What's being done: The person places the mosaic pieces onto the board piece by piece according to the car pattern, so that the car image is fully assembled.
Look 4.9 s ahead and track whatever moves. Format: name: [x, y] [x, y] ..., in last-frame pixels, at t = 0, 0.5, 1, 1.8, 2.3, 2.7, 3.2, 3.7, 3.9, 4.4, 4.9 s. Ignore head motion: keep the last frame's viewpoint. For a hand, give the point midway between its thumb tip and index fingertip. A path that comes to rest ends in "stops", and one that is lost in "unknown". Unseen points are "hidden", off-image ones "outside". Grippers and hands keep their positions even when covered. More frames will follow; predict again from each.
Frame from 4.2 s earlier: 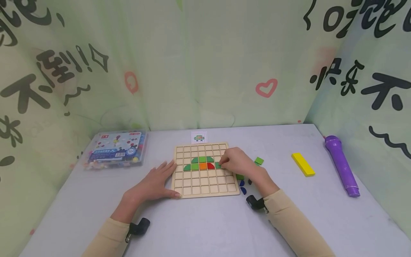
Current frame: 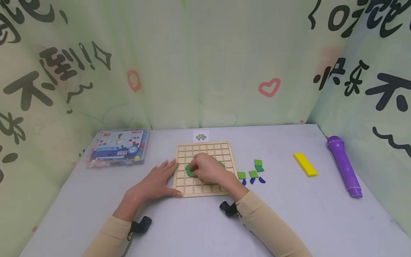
light green square tile: [241, 175] [241, 175] [241, 175] [241, 175] [241, 175] [241, 175] [240, 172] [219, 170] [205, 171] [197, 173] [197, 173]
right hand: [196, 172] [195, 172] [195, 174] [200, 173] [229, 170] [245, 173] [246, 172] [224, 167] [211, 168] [203, 171] [218, 170]

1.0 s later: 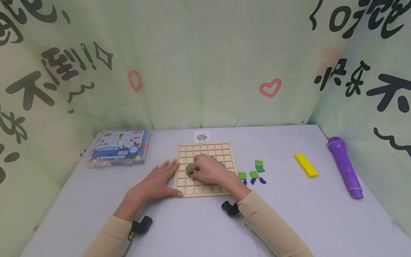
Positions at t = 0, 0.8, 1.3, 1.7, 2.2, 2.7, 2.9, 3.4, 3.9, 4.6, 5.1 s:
light green square tile: [242, 176] [242, 176] [242, 176] [242, 176] [241, 173] [219, 170] [206, 172] [197, 173] stops
right hand: [196, 174] [200, 173] [230, 170] [246, 174] [247, 172] [224, 167] [212, 168] [204, 171] [218, 171] [256, 173] [257, 173]

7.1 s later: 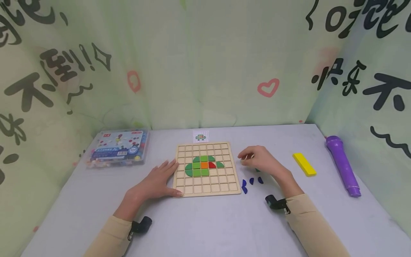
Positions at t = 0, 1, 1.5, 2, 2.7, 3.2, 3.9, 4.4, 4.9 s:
light green square tile: hidden [252, 160] [220, 167] [212, 172] stops
dark green quarter-circle tile: [258, 170] [258, 170] [258, 170] [258, 170] [257, 168] [257, 167] [253, 168] [231, 169] [221, 169]
right hand: [245, 159] [254, 157] [226, 164] [219, 170] [241, 165] [259, 165] [257, 166] [236, 165] [227, 167]

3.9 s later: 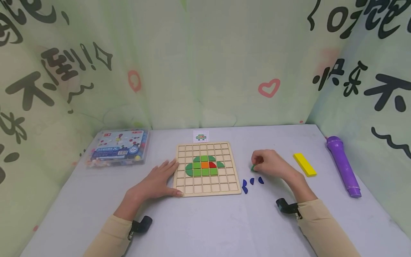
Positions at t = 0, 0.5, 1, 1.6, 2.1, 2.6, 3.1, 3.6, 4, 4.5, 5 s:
dark green quarter-circle tile: [254, 168] [231, 169] [221, 170] stops
blue semicircle tile: [245, 183] [245, 183] [245, 183] [245, 183] [245, 183] [245, 184] [244, 186] [224, 178] [215, 181] stops
right hand: [258, 166] [237, 165] [227, 167] [227, 169] [243, 174] [249, 183] [250, 183] [230, 178] [221, 179] [229, 177] [232, 182]

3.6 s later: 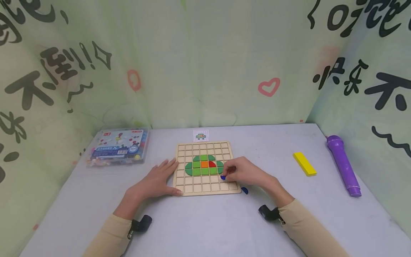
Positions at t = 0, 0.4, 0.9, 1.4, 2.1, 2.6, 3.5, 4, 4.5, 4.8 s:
blue semicircle tile: [223, 178] [215, 180] stops
blue semicircle tile: [245, 191] [245, 191] [245, 191] [245, 191] [245, 191] [245, 191] [242, 188] [218, 176] [214, 177] [214, 178]
right hand: [230, 178] [221, 179] [229, 176] [232, 181] [219, 179] [243, 183] [249, 186] [225, 175] [219, 175] [219, 175]

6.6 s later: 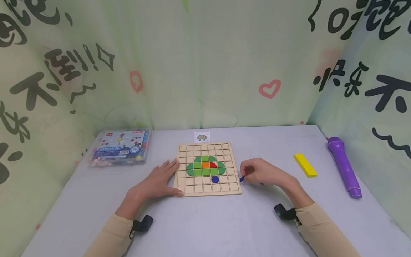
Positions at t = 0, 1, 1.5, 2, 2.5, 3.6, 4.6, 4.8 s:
blue semicircle tile: [242, 179] [202, 180] [197, 182] stops
blue semicircle tile: [261, 180] [261, 180] [261, 180] [261, 180] hidden [261, 178] [240, 175] [226, 176]
right hand: [249, 177] [205, 178] [203, 180] [203, 180] [217, 176] [264, 178] [245, 177] [232, 176]

